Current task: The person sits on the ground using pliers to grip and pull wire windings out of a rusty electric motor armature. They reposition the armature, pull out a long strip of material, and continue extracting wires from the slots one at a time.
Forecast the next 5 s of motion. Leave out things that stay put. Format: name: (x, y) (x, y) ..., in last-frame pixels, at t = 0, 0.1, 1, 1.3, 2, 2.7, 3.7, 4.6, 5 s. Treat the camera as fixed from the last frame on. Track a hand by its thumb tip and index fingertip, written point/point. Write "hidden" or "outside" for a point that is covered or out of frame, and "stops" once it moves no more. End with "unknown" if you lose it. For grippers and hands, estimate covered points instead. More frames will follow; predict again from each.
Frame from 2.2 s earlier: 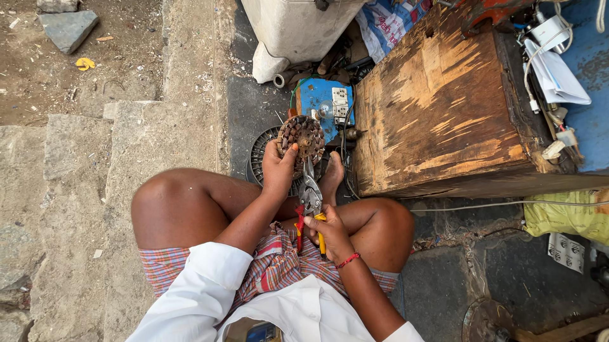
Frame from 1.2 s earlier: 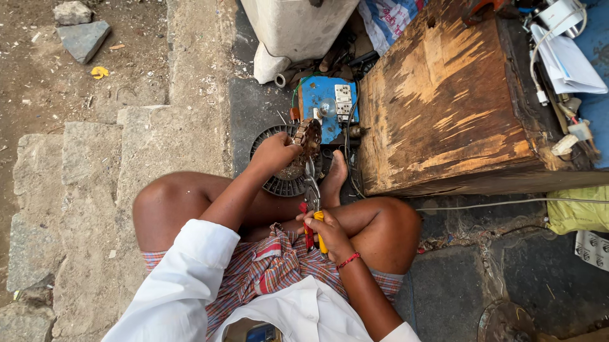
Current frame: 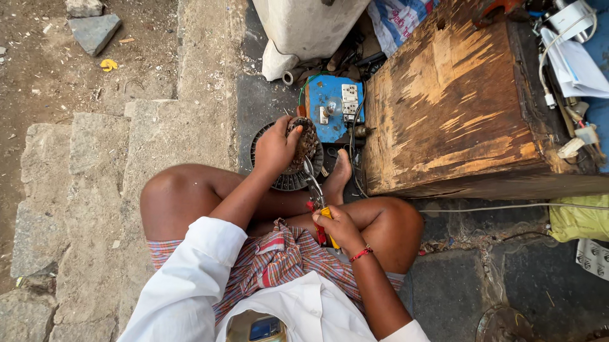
pliers with red and yellow handles: (317, 198) (319, 197) (320, 189) (315, 190) (328, 182) (315, 188) (335, 176) (324, 180) (318, 183)
left hand: (304, 121)/(292, 110) (305, 122)/(294, 111) (283, 112)/(282, 106) (276, 109)/(277, 102) (282, 117)/(276, 108) (276, 111)/(276, 105) (289, 116)/(280, 107) (285, 113)/(280, 104) (284, 113)/(278, 103)
right hand: (313, 214)/(312, 215) (317, 216)/(315, 217) (314, 204)/(316, 211) (313, 203)/(309, 208) (331, 198)/(343, 203) (315, 199)/(307, 207) (338, 192)/(354, 191) (324, 189)/(325, 199) (317, 190)/(320, 204)

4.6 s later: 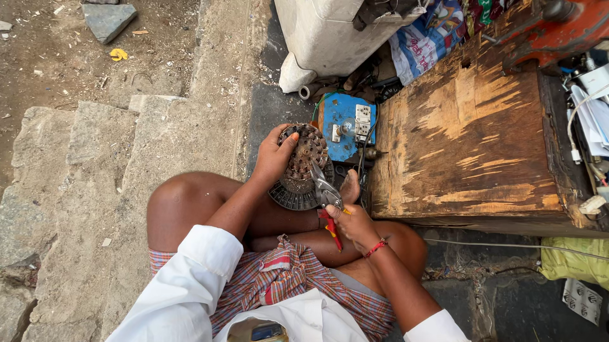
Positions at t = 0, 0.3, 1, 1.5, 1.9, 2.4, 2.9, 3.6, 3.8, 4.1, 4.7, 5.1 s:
rusty round motor armature: (303, 151) (302, 149) (308, 147) (306, 146) (303, 144) (303, 145) (310, 149) (312, 146) (311, 150) (308, 151) (315, 152) (313, 147)
pliers with red and yellow handles: (328, 196) (322, 198) (342, 186) (349, 179) (347, 178) (348, 180) (353, 185) (362, 175) (352, 186) (346, 193) (345, 193) (362, 173)
right hand: (328, 205)/(327, 215) (320, 205)/(322, 219) (338, 199)/(357, 205) (350, 192)/(370, 196) (352, 199)/(362, 183) (354, 204)/(360, 196) (356, 204)/(365, 204) (376, 189)/(384, 186) (351, 208)/(356, 208) (343, 211)/(356, 224) (342, 214)/(352, 219) (391, 181)/(389, 176)

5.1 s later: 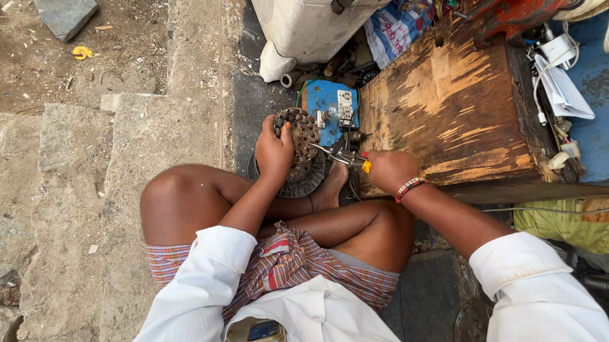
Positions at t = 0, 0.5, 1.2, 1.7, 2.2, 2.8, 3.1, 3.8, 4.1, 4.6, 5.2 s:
rusty round motor armature: (296, 135) (309, 143) (298, 138) (297, 139) (296, 143) (297, 145) (295, 145) (292, 147) (293, 149) (295, 151) (295, 140)
pliers with red and yellow handles: (344, 158) (352, 158) (335, 183) (332, 182) (329, 188) (328, 187) (326, 188) (323, 189) (322, 192) (324, 192) (336, 170)
left hand: (289, 116)/(271, 106) (317, 135)/(305, 119) (289, 115)/(285, 107) (289, 120)/(283, 110) (292, 123)/(286, 113) (293, 126)/(286, 116) (291, 123)/(286, 114) (289, 123)/(284, 116) (289, 125)/(284, 117) (295, 130)/(287, 121) (292, 122)/(278, 110)
right hand: (373, 163)/(371, 159) (373, 157)/(376, 157) (332, 203)/(335, 202) (330, 194)/(345, 196) (328, 203)/(336, 200) (326, 201)/(335, 196) (320, 203)/(328, 207) (319, 204)/(326, 206) (319, 210)/(316, 203) (321, 209)/(330, 215) (350, 181)/(359, 178)

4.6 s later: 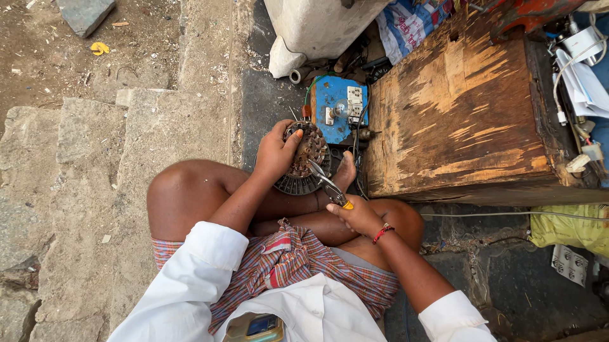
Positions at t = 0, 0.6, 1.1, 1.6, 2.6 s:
rusty round motor armature: (304, 148) (303, 137) (303, 128) (302, 129) (298, 130)
pliers with red and yellow handles: (333, 190) (346, 168) (351, 156) (344, 172) (327, 177)
left hand: (303, 127)/(296, 117) (301, 119)/(288, 106) (299, 111)/(288, 99) (293, 108)/(289, 97) (297, 117)/(285, 101)
right hand: (329, 207)/(339, 213) (360, 180)/(369, 177) (368, 171)/(375, 162) (337, 190)/(347, 193) (319, 190)/(331, 194)

